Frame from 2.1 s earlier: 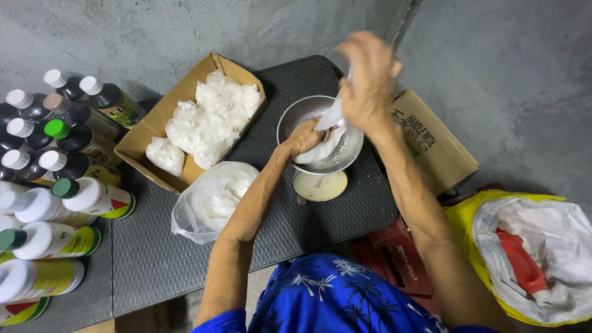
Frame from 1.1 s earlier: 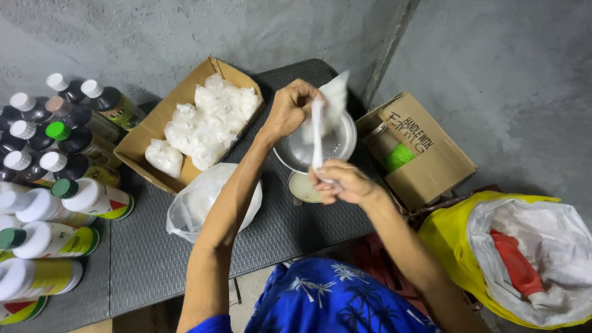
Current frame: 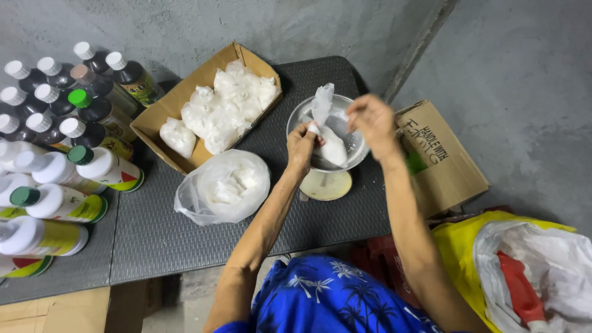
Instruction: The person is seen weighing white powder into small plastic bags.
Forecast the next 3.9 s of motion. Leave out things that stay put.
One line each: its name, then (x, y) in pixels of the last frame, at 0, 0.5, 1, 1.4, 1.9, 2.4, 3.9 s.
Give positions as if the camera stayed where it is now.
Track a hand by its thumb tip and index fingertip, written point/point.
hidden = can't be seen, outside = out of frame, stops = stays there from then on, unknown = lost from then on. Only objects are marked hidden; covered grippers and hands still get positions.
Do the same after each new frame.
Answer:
small knotted bag of white powder: (328, 143) (328, 139) (331, 148) (333, 150) (329, 154) (241, 130) hidden
left hand: (314, 125)/(320, 127) (321, 132)/(323, 129) (320, 138)/(324, 136) (330, 148)/(321, 135) (316, 155)/(318, 143) (231, 136)/(243, 121) (287, 145)/(283, 135)
right hand: (350, 116)/(348, 109) (328, 130)/(330, 129) (327, 138)/(329, 135) (332, 123)/(335, 123) (325, 147)/(328, 136) (244, 114)/(249, 110) (285, 129)/(292, 126)

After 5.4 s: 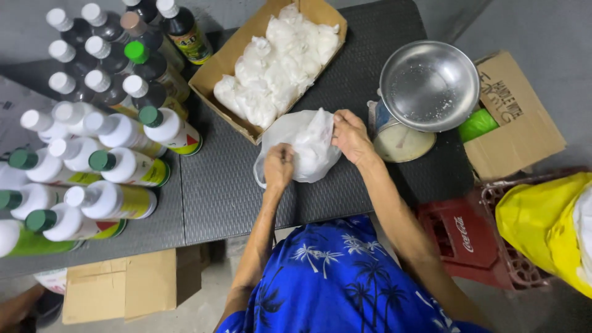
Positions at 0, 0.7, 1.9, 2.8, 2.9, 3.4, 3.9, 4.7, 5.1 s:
small clear plastic bag: (317, 130) (325, 106) (394, 139) (480, 263) (492, 266) outside (577, 270) (539, 240) (573, 138)
large translucent bag of plastic bags: (298, 150) (302, 153) (311, 152) stops
left hand: (291, 152)/(290, 148) (307, 145)/(305, 141) (381, 130)/(382, 127) (498, 232)/(503, 235) (508, 245)/(507, 243) outside (491, 257)/(482, 249) (544, 228)/(555, 223) (559, 158)/(576, 136)
right hand: (335, 116)/(332, 117) (352, 90)/(349, 91) (425, 136)/(424, 134) (509, 295)/(510, 293) (532, 299)/(528, 297) outside (565, 306)/(572, 303) outside outside

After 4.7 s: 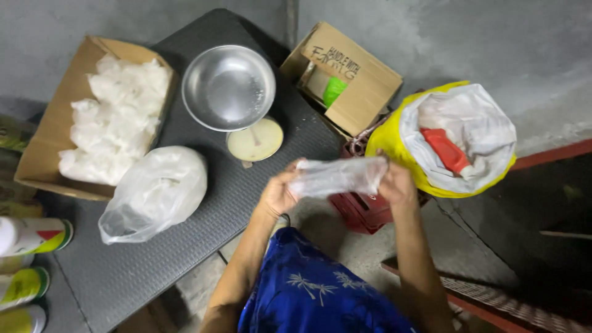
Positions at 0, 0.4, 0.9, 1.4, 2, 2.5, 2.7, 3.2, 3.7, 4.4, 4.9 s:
small clear plastic bag: (338, 178) (269, 99) (199, 74) (215, 88) (215, 89) stops
red plastic scoop: (446, 151) (446, 151) (446, 151) (446, 151) (446, 151) (446, 151) (446, 151) (423, 144) (449, 142) (464, 143) (434, 164)
yellow sack with white lining: (446, 139) (446, 139) (446, 139) (446, 139) (446, 139) (446, 139) (446, 139) (429, 142) (416, 146) (423, 144) (423, 164)
left hand: (302, 174)/(311, 165) (230, 124)/(228, 102) (160, 74)/(129, 46) (172, 89)/(167, 76) (182, 80)/(176, 82) (231, 52)/(230, 34) (298, 65)/(301, 50) (420, 137)/(403, 123) (424, 138)/(414, 130) (426, 131)/(430, 127) (408, 161)/(406, 148)
right hand: (386, 157)/(380, 151) (308, 59)/(298, 45) (213, 64)/(201, 20) (232, 63)/(208, 45) (219, 101)/(230, 98) (307, 96)/(310, 76) (408, 128)/(418, 114) (454, 147)/(462, 132) (489, 131)/(488, 126) (515, 124)/(508, 121) (465, 149)/(463, 144)

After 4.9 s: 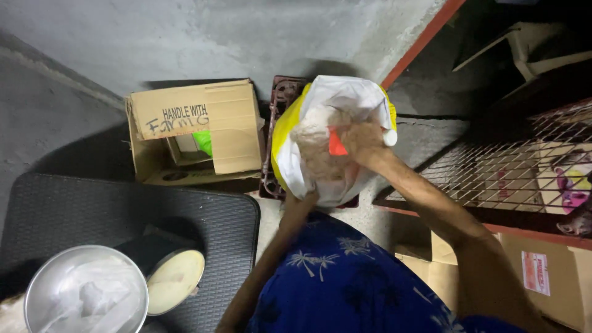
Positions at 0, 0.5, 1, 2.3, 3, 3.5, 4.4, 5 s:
small clear plastic bag: (85, 301) (85, 301) (85, 301) (85, 301) (85, 301) (85, 301) (85, 301) (94, 283)
red plastic scoop: (340, 141) (333, 147) (315, 146) (322, 139) (316, 134) (329, 137) (342, 130) (216, 196)
yellow sack with white lining: (333, 141) (324, 134) (330, 140) (333, 146) (328, 140) (326, 133) (326, 126) (318, 121)
left hand: (315, 194)/(304, 178) (267, 143)/(273, 137) (269, 139)/(276, 134) (260, 120)/(273, 115) (254, 116)/(265, 109) (280, 133)/(254, 115) (269, 169)/(249, 154) outside
right hand: (349, 140)/(344, 133) (348, 161)/(339, 148) (319, 154)/(322, 146) (321, 137)/(318, 116) (322, 141)/(325, 136) (343, 151)/(352, 147) (356, 155)/(365, 150) (223, 238)/(231, 231)

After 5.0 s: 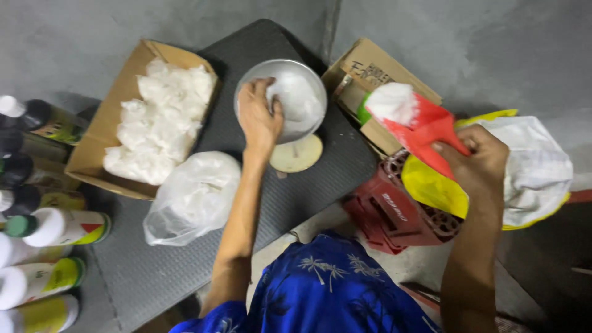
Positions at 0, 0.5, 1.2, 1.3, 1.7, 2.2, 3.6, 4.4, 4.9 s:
small clear plastic bag: (289, 100) (282, 101) (284, 105) (284, 103) (283, 103) (283, 96) (301, 114) stops
red plastic scoop: (421, 128) (322, 107) (306, 88) (306, 87) (301, 79) (307, 80) (556, 202) (508, 179) (501, 176)
yellow sack with white lining: (504, 173) (504, 173) (504, 173) (504, 173) (504, 173) (504, 173) (504, 173) (517, 191) (522, 192)
left hand: (275, 99)/(270, 80) (259, 92)/(252, 82) (255, 77)/(257, 82) (257, 78)/(259, 82) (255, 77)/(258, 80) (251, 77)/(256, 69) (467, 134)/(473, 123) (488, 171)/(491, 139) (482, 171)/(486, 141)
right hand: (437, 143)/(453, 142) (335, 114)/(345, 103) (314, 88)/(305, 87) (311, 93)/(305, 88) (305, 79)/(296, 77) (313, 75)/(310, 80) (572, 218)/outside (524, 182)/(523, 170) (519, 181)/(531, 179)

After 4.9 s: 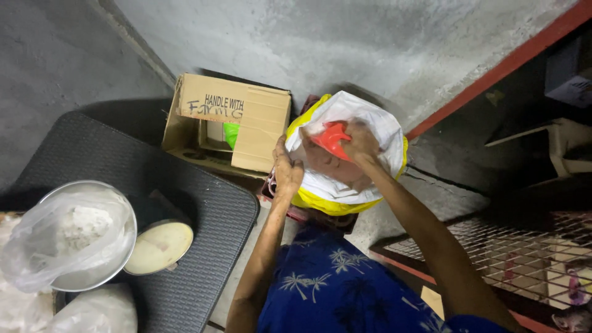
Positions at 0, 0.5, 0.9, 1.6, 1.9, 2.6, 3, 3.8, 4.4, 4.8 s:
small clear plastic bag: (69, 239) (69, 239) (69, 239) (69, 239) (72, 252) (81, 228) (90, 238) (90, 238) (90, 238) (105, 231)
red plastic scoop: (333, 140) (343, 139) (363, 136) (188, 156) (124, 210) (148, 190) (269, 144) (353, 168) stops
yellow sack with white lining: (344, 153) (344, 150) (336, 156) (288, 205) (288, 205) (288, 205) (288, 205) (349, 192) (351, 183) (351, 183)
left hand: (297, 161)/(281, 134) (297, 161)/(281, 134) (290, 165)/(271, 144) outside (13, 303)/outside (11, 306)/outside (23, 319)/outside (310, 164)/(322, 154) (223, 250)/(206, 237) (19, 314)/outside
right hand: (340, 142)/(347, 134) (356, 151)/(364, 145) (372, 157)/(381, 153) (169, 205)/(177, 190) (74, 269)/(61, 261) (110, 252)/(113, 246) (255, 206)/(263, 207) (367, 186)/(358, 147) (267, 200)/(258, 181) (132, 240)/(119, 213)

